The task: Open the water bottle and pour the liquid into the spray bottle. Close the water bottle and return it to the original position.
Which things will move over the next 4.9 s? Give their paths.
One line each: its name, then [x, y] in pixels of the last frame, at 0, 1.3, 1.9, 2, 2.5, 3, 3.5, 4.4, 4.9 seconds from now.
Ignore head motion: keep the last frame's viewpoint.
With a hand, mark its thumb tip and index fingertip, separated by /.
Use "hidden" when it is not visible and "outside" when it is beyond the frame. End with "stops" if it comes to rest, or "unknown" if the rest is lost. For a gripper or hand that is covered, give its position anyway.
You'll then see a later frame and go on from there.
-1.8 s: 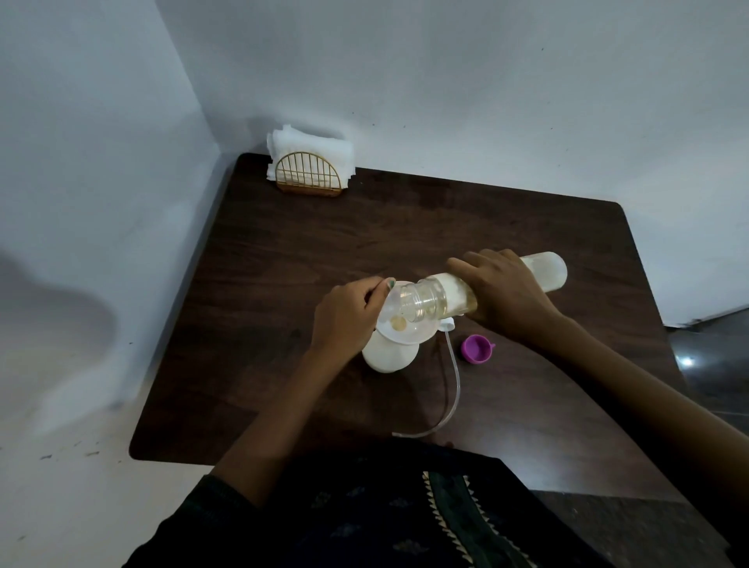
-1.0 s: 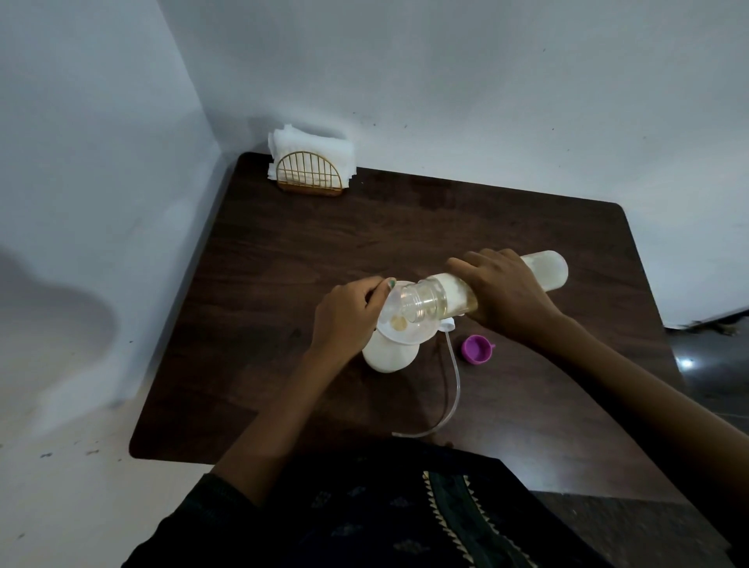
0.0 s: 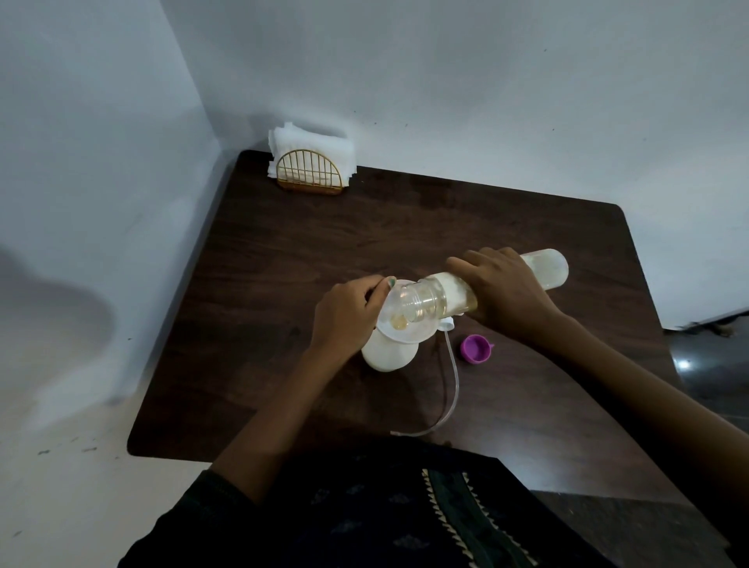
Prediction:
clear water bottle: [483, 286] [484, 285] [476, 291] [478, 291] [483, 286] [507, 233] [506, 204] [447, 168] [452, 121]
purple bottle cap: [475, 349] [475, 349] [475, 349] [475, 349] [475, 349] [475, 349] [475, 349] [471, 350] [561, 50]
left hand: [388, 277]/[391, 288] [387, 277]/[390, 290] [388, 276]/[390, 295] [390, 275]/[388, 300] [375, 260]/[382, 272] [486, 223]/[472, 195] [552, 190]/[532, 154] [484, 152]/[456, 124] [496, 93]/[468, 57]
right hand: [460, 308]/[451, 272] [462, 305]/[453, 272] [448, 310]/[450, 279] [442, 310]/[449, 278] [447, 295]/[460, 259] [466, 233]/[480, 208] [468, 200]/[486, 169] [471, 359]/[469, 332] [557, 43]/[583, 7]

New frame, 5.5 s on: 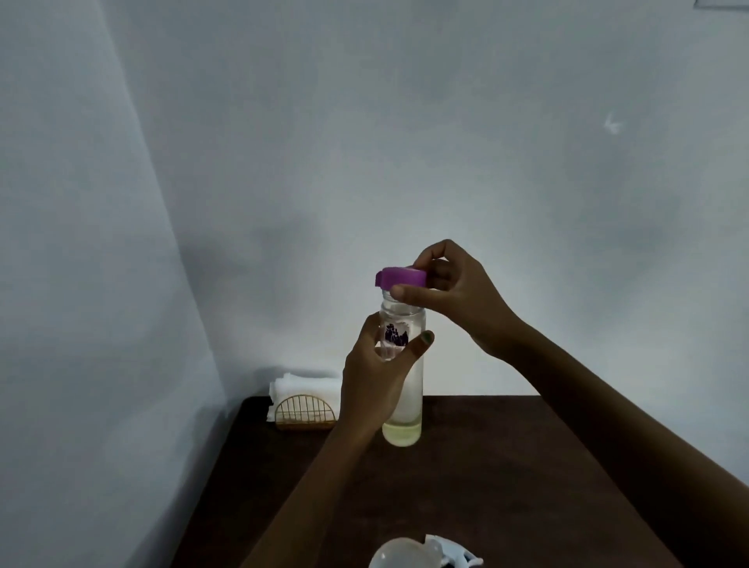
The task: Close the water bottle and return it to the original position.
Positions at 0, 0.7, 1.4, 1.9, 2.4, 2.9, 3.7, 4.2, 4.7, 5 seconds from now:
clear water bottle: [403, 367] [408, 382] [410, 390] [412, 390] [411, 390] [411, 387] [411, 396] [400, 412] [379, 365] [373, 367]
purple bottle cap: [401, 279] [417, 307] [422, 324] [423, 324] [420, 322] [427, 328] [418, 331] [403, 368] [380, 340] [373, 342]
left hand: [428, 331]/[403, 317] [440, 352]/[415, 330] [443, 364]/[415, 335] [443, 364]/[416, 339] [442, 364]/[414, 336] [445, 366]/[417, 336] [441, 372]/[412, 346] [427, 408]/[407, 383] [403, 388]/[370, 375] [396, 394]/[362, 380]
right hand: [397, 296]/[418, 272] [418, 334]/[396, 297] [381, 306]/[448, 303] [403, 311]/[432, 318] [406, 325]/[414, 317] [406, 316]/[398, 320] [412, 346]/[390, 318] [401, 393]/[386, 360] [377, 360]/[371, 330] [370, 364]/[367, 335]

